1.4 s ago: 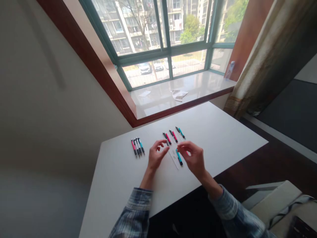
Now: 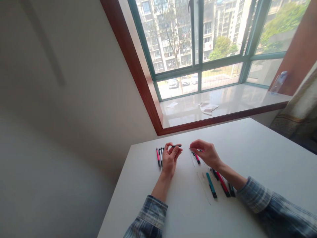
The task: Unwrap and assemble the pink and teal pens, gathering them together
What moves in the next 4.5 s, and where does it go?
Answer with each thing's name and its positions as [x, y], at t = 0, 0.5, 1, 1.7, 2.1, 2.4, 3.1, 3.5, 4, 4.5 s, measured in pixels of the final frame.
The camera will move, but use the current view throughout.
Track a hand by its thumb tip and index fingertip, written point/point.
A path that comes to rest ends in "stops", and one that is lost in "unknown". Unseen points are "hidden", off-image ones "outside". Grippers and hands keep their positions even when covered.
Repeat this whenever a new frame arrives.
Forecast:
black pen grip section: [176, 145] [181, 149] [181, 146] [180, 145] [181, 145] [181, 146] [180, 146] [182, 147] stops
left hand: [179, 147]/[173, 146] [182, 150]/[180, 148] [184, 148]/[181, 146] [184, 148]/[181, 146] [184, 148]/[182, 146] [184, 148]/[182, 146] [184, 148]/[182, 147] [186, 150]/[183, 149] [186, 150]/[184, 149] [184, 148]/[183, 146]
right hand: [191, 148]/[190, 147] [189, 150]/[189, 147] [188, 147]/[189, 144] [187, 146]/[188, 145] [188, 146]/[187, 145] [187, 145]/[187, 145] [187, 147]/[187, 148] [187, 148]/[189, 151] [188, 147]/[193, 154] [187, 148]/[189, 157]

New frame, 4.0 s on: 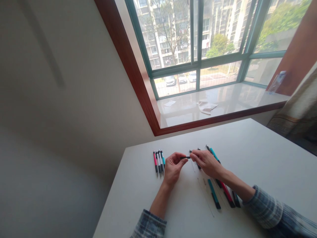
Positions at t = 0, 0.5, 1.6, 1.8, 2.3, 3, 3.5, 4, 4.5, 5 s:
black pen grip section: [187, 157] [187, 157] [183, 160] [185, 161] [184, 161] [178, 154] [177, 154] [187, 160] [193, 166] [192, 165]
teal pen barrel: [214, 194] [214, 194] [212, 194] [196, 166] [191, 166] [185, 158] [185, 159] [190, 166] [194, 169] [193, 168]
left hand: [189, 159]/[186, 158] [187, 157]/[185, 155] [187, 159]/[186, 157] [188, 161]/[188, 158] [188, 160]/[190, 158] [182, 156]/[182, 154] [183, 156]/[182, 153] [192, 163]/[192, 160] [199, 171]/[198, 168] [198, 170]/[196, 167]
right hand: [191, 155]/[196, 163] [190, 157]/[192, 167] [220, 211]/[199, 179] [202, 183]/[189, 156] [194, 178]/[183, 156] [203, 188]/[204, 190] [205, 199]/[206, 197] [200, 165]/[201, 164] [199, 166]/[198, 164] [199, 167]/[195, 167]

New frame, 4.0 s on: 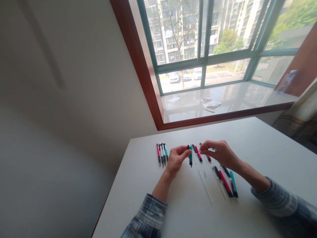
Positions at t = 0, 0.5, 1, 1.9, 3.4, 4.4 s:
black pen grip section: [188, 147] [194, 153] [193, 152] [176, 146] [177, 141] [183, 145]
teal pen barrel: [191, 157] [195, 159] [193, 159] [181, 155] [178, 146] [186, 154]
thin white ink refill: [206, 187] [206, 187] [206, 187] [198, 185] [212, 132] [212, 134]
left hand: [193, 150]/[193, 149] [199, 157]/[198, 155] [198, 156]/[197, 154] [180, 150]/[180, 148] [180, 142]/[179, 142] [186, 147]/[186, 145]
right hand: [201, 152]/[201, 152] [199, 152]/[199, 152] [199, 153]/[196, 154] [206, 188]/[206, 194] [211, 129]/[212, 130] [214, 130]/[212, 130]

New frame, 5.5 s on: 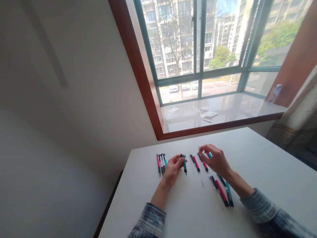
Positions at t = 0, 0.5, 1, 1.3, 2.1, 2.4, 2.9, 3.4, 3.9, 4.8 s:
black pen grip section: [181, 156] [180, 156] [175, 153] [174, 154] [181, 161] [183, 159] [187, 159] [193, 161] [192, 163] [190, 163]
teal pen barrel: [185, 165] [185, 165] [181, 160] [179, 159] [181, 158] [184, 159] [189, 163] [194, 166] stops
thin white ink refill: [200, 151] [200, 154] [200, 153] [201, 153] [200, 152] [198, 151] [198, 152] [202, 150] [200, 150] [191, 152]
left hand: [184, 158]/[186, 157] [183, 157]/[184, 156] [178, 155]/[178, 154] [176, 156]/[176, 154] [181, 156]/[182, 154] [184, 158]/[184, 155] [191, 161]/[191, 158] [195, 165]/[195, 160] [195, 166]/[195, 163] [193, 166]/[191, 163]
right hand: [201, 152]/[200, 153] [201, 153]/[200, 154] [200, 154]/[200, 156] [201, 154]/[200, 155] [201, 153]/[200, 154] [200, 154]/[199, 155] [199, 154]/[198, 154] [203, 150]/[203, 149] [202, 151]/[201, 150] [192, 164]/[191, 163]

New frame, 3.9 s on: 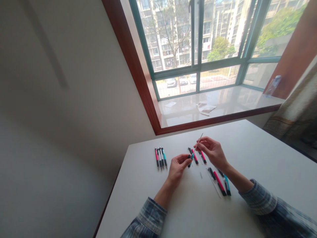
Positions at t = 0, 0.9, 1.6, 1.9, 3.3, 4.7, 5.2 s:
black pen grip section: [190, 157] [187, 156] [182, 154] [181, 154] [185, 157] [184, 155] [184, 154]
teal pen barrel: [191, 160] [189, 160] [185, 156] [184, 157] [187, 160] stops
thin white ink refill: [198, 143] [188, 146] [180, 149] [179, 146] [187, 146] stops
small pen spring: [201, 175] [201, 175] [201, 175] hidden [187, 140] hidden hidden
left hand: [193, 159]/[192, 157] [190, 160]/[188, 157] [186, 157]/[185, 154] [185, 156]/[184, 154] [190, 159]/[189, 156] stops
right hand: [199, 144]/[198, 144] [189, 157]/[189, 157] [200, 174]/[199, 176] [197, 176]/[198, 177] [186, 142]/[187, 142] [185, 154]/[183, 151] [184, 154]/[183, 152]

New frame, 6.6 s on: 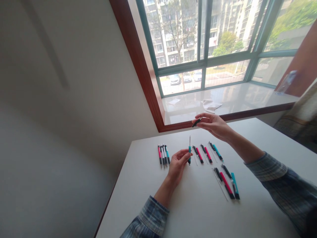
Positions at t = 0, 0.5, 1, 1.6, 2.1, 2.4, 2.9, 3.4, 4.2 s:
black pen grip section: [197, 122] [193, 125] [191, 129] [191, 130] [190, 137] [190, 139] stops
small metal pen tip: [201, 119] [194, 119] [192, 123] [192, 124] [191, 132] [190, 134] stops
right hand: [198, 125]/[195, 118] [194, 126]/[189, 124] [192, 130]/[188, 128] [192, 132]/[187, 129] [191, 139]/[187, 137] [191, 142]/[187, 140] [191, 145]/[187, 140] stops

